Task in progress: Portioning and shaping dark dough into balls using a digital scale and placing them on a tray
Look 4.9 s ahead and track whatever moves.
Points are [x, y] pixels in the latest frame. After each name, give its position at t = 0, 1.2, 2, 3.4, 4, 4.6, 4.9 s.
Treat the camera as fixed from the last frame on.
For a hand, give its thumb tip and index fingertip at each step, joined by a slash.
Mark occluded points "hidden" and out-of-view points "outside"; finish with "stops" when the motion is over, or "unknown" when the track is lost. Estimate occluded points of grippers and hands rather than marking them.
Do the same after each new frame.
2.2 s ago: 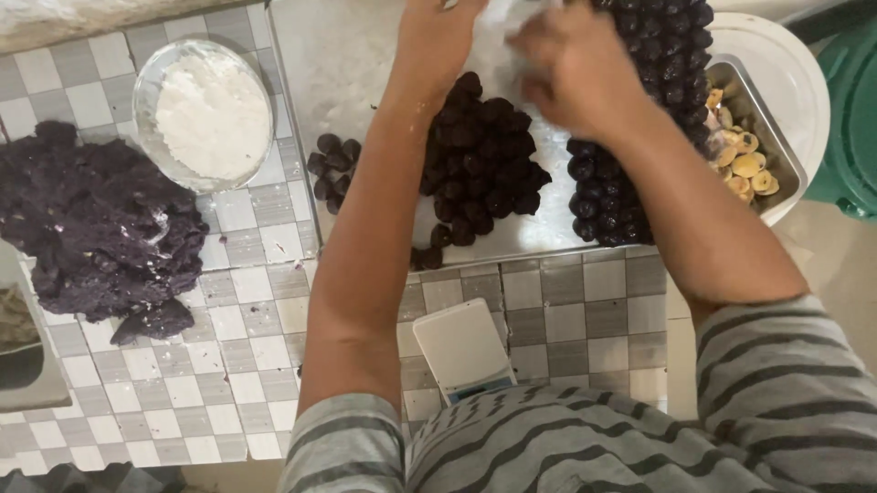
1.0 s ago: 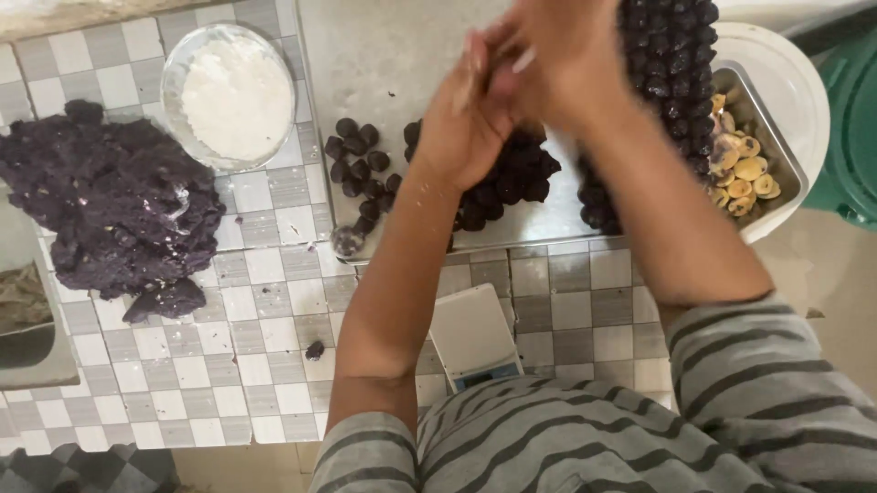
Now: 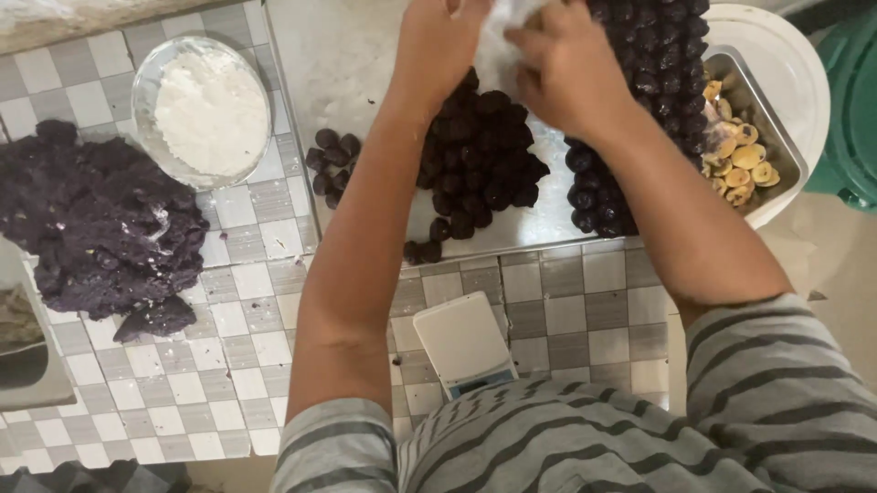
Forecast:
dark purple dough ball: hidden hidden hidden hidden [493, 101] [462, 347] [462, 342]
handful of dark dough pieces: hidden [506, 104] [522, 89] [540, 125] [568, 208] [566, 288] [568, 324]
right hand: [523, 66]/[505, 29] [506, 122]/[495, 97] [518, 97]/[504, 77] [522, 147]/[522, 126] [558, 228]/[541, 208] [548, 309]/[542, 278] [551, 342]/[545, 320]

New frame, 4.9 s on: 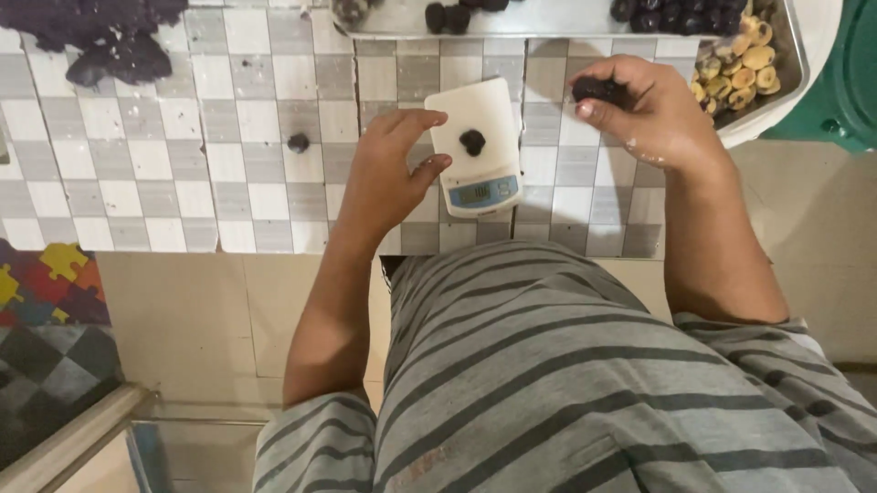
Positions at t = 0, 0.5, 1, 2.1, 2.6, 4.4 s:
dark purple dough ball: [471, 141] [471, 141] [471, 141] [373, 149] [346, 115] [368, 74]
handful of dark dough pieces: [600, 90] [607, 126] [601, 131] [583, 116] [492, 123] hidden
left hand: [446, 161]/[441, 122] [451, 176]/[450, 140] [461, 167]/[465, 118] [372, 154]/[366, 136] [352, 123]/[345, 104] outside
right hand: [578, 112]/[575, 91] [588, 142]/[587, 119] [579, 148]/[576, 124] [573, 133]/[560, 96] [487, 138]/[484, 115] unknown

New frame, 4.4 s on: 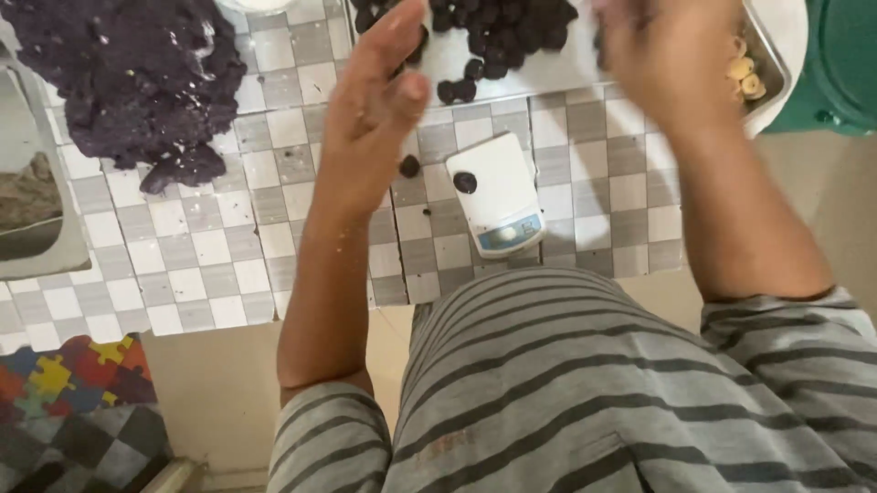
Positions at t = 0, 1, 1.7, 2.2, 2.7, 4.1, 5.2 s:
dark purple dough ball: [408, 166] [408, 166] [440, 158] [488, 39] outside stops
left hand: [422, 84]/[407, 8] [483, 122]/[534, 136] [450, 164]/[445, 137] [453, 104]/[552, 75] outside [449, 68]/[452, 51] outside

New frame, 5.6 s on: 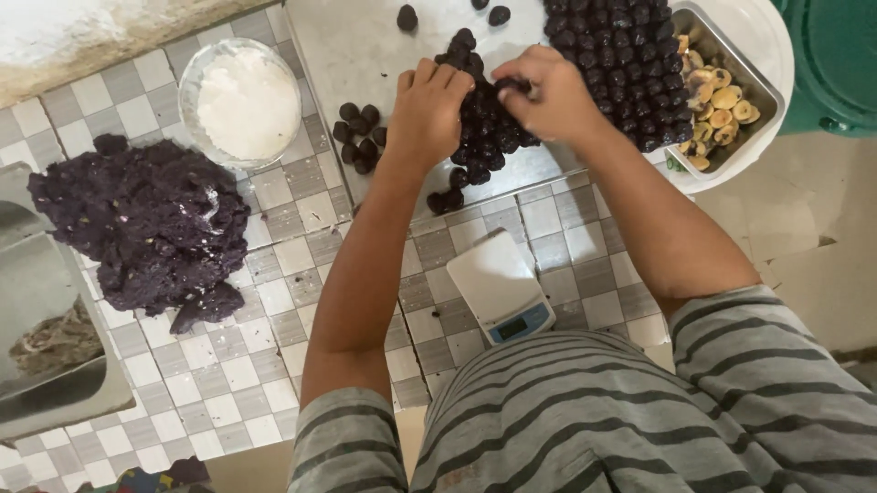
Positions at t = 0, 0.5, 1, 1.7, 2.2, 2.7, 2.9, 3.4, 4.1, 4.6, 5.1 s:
dark purple dough ball: [407, 19] [407, 19] [407, 19] [407, 19] [407, 19] [407, 19] [407, 19] outside hidden hidden hidden
dark purple dough ball: [499, 15] [499, 15] [499, 15] outside hidden hidden hidden hidden hidden hidden hidden
dark purple dough ball: hidden hidden hidden [435, 154] [432, 130] [409, 79] [383, 114] [370, 139] [413, 96] hidden hidden
left hand: [443, 110]/[468, 91] [440, 97]/[544, 96] [409, 100]/[493, 69] [415, 132]/[434, 123] [415, 111]/[426, 96] [384, 60]/[396, 45] [358, 97]/[371, 82] [348, 127]/[357, 112] [394, 76]/[401, 63] outside [447, 33]/[432, 18]
right hand: [508, 94]/[496, 79] [491, 170]/[510, 55] [420, 158]/[397, 82] [491, 0]/outside outside outside [437, 9]/outside outside outside [535, 4]/outside unknown

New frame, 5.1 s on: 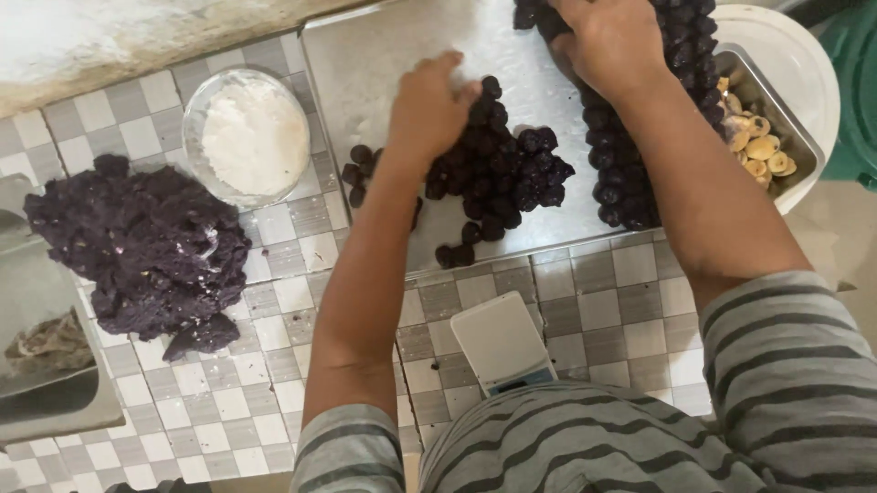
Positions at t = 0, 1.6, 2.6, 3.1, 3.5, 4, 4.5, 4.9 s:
dark purple dough ball: hidden hidden hidden hidden [535, 137] [545, 131] [542, 127] [536, 157]
left hand: [475, 83]/[459, 63] [483, 57]/[506, 50] [488, 20]/[466, 2] [396, 197]/[391, 168] [422, 260]/[419, 227] [422, 321]/[417, 284] [435, 319]/[430, 283] [418, 271]/[449, 233]

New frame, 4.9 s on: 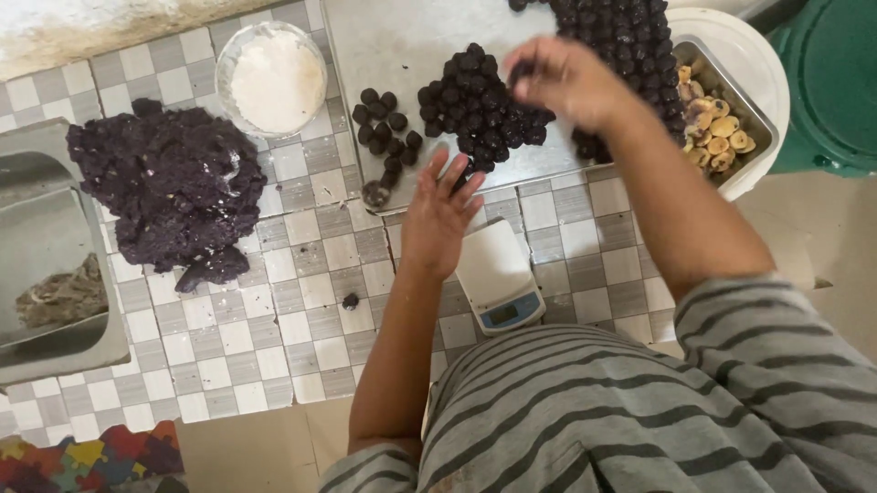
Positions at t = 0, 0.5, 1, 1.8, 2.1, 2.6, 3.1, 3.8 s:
dark purple dough ball: [522, 73] [495, 162] [468, 249] [472, 248] hidden hidden hidden hidden
dark purple dough ball: hidden hidden hidden [538, 107] [540, 110] [539, 107] [528, 99] [522, 120]
left hand: [421, 170]/[448, 151] [465, 184]/[527, 132] [457, 230]/[484, 221] [485, 261]/[471, 217] [490, 263]/[478, 219] [488, 266]/[478, 220] [488, 264]/[481, 225] [476, 249]/[471, 213]
right hand: [519, 95]/[506, 77] [422, 167]/[451, 115] [544, 89]/[526, 24] [537, 129]/[539, 98] [538, 133]/[535, 98] [525, 126]/[521, 103] [533, 105]/[521, 98] [525, 128]/[515, 117]

